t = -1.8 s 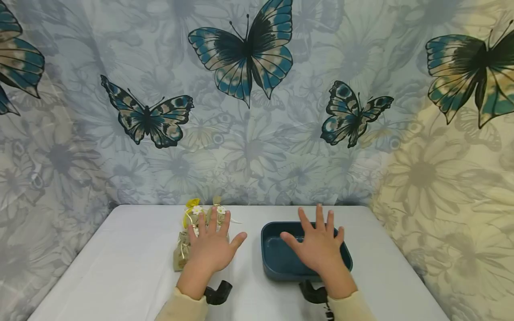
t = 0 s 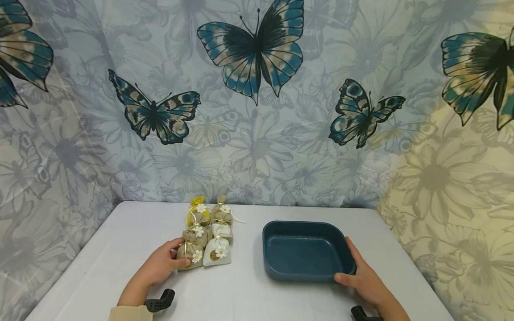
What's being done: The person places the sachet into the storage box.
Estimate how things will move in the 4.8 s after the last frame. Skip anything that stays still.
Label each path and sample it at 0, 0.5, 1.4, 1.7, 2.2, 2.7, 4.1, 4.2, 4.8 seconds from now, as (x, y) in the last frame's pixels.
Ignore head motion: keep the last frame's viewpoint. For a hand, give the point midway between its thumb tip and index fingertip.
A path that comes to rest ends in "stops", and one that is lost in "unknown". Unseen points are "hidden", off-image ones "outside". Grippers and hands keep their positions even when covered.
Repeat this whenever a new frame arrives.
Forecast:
tan burlap sachet with white flower: (190, 254) (192, 256) (190, 248) (208, 249) (248, 230) (288, 228) (315, 239) (317, 239) (326, 237)
left hand: (194, 251) (197, 251) (196, 245) (212, 245) (254, 230) (294, 227) (315, 235) (318, 237) (327, 238)

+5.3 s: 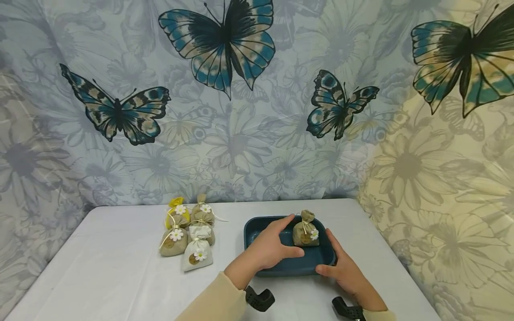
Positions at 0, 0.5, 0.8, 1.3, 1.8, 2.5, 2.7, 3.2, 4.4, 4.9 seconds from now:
white cloth sachet with white flower: (198, 252) (198, 252) (198, 252) (198, 252) (198, 252) (195, 256) (196, 257) (198, 261) (200, 264) (199, 258)
left hand: (306, 232) (252, 234) (217, 239) (194, 244) (196, 248) (202, 255) (203, 256) (205, 259) (208, 259) (207, 253)

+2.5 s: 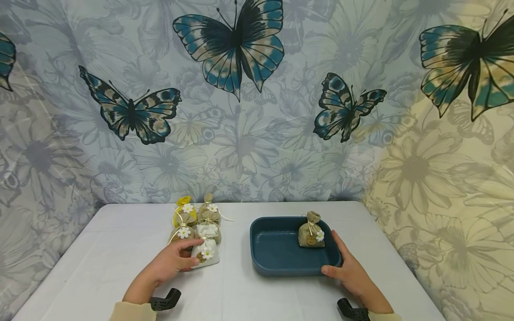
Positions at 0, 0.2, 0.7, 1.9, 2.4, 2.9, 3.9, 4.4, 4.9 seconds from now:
white cloth sachet with white flower: (206, 251) (206, 252) (208, 256) (211, 258) (210, 252) (214, 252) (278, 226) (287, 231) (287, 232)
left hand: (209, 253) (210, 254) (212, 257) (215, 257) (214, 251) (217, 251) (283, 226) (294, 232) (294, 234)

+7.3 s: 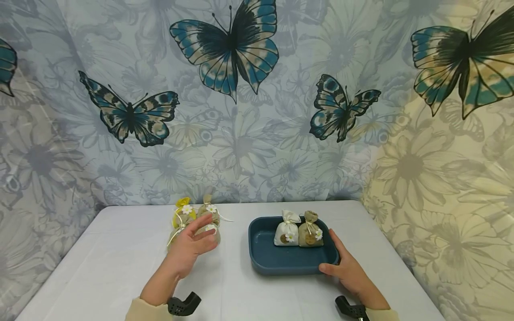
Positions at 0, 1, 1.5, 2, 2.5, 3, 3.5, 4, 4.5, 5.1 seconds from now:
tan burlap sachet with white flower: (176, 239) (176, 239) (176, 239) (180, 240) (181, 241) (182, 242) (182, 244) (176, 240) (176, 234) (189, 231)
left hand: (220, 226) (176, 227) (174, 230) (178, 233) (182, 238) (187, 240) (188, 243) (182, 236) (180, 230) (195, 229)

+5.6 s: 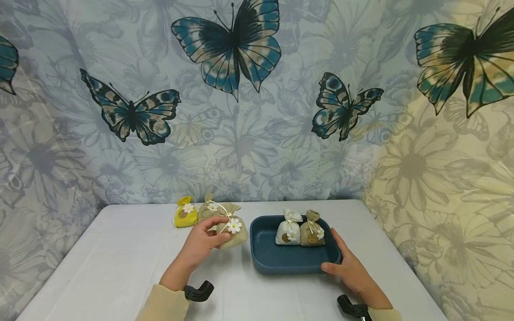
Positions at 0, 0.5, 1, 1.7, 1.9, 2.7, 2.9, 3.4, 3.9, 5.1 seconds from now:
tan burlap sachet with white flower: (230, 230) (258, 227) (265, 225) (265, 230) stops
left hand: (236, 229) (262, 227) (271, 224) (272, 227) (271, 228) (261, 222) (254, 222) (227, 223) (202, 226) (210, 235)

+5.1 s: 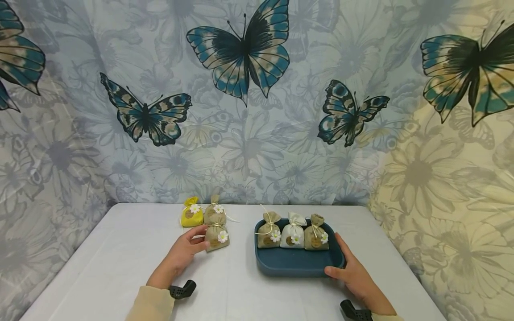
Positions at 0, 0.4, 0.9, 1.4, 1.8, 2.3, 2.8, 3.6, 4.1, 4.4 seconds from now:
tan burlap sachet with white flower: (217, 236) (218, 237) (220, 240) (223, 241) (224, 240) (224, 240) (219, 241) (219, 235) (229, 238) (244, 232)
left hand: (216, 235) (219, 238) (222, 240) (227, 244) (228, 243) (229, 243) (222, 239) (219, 233) (231, 236) (244, 233)

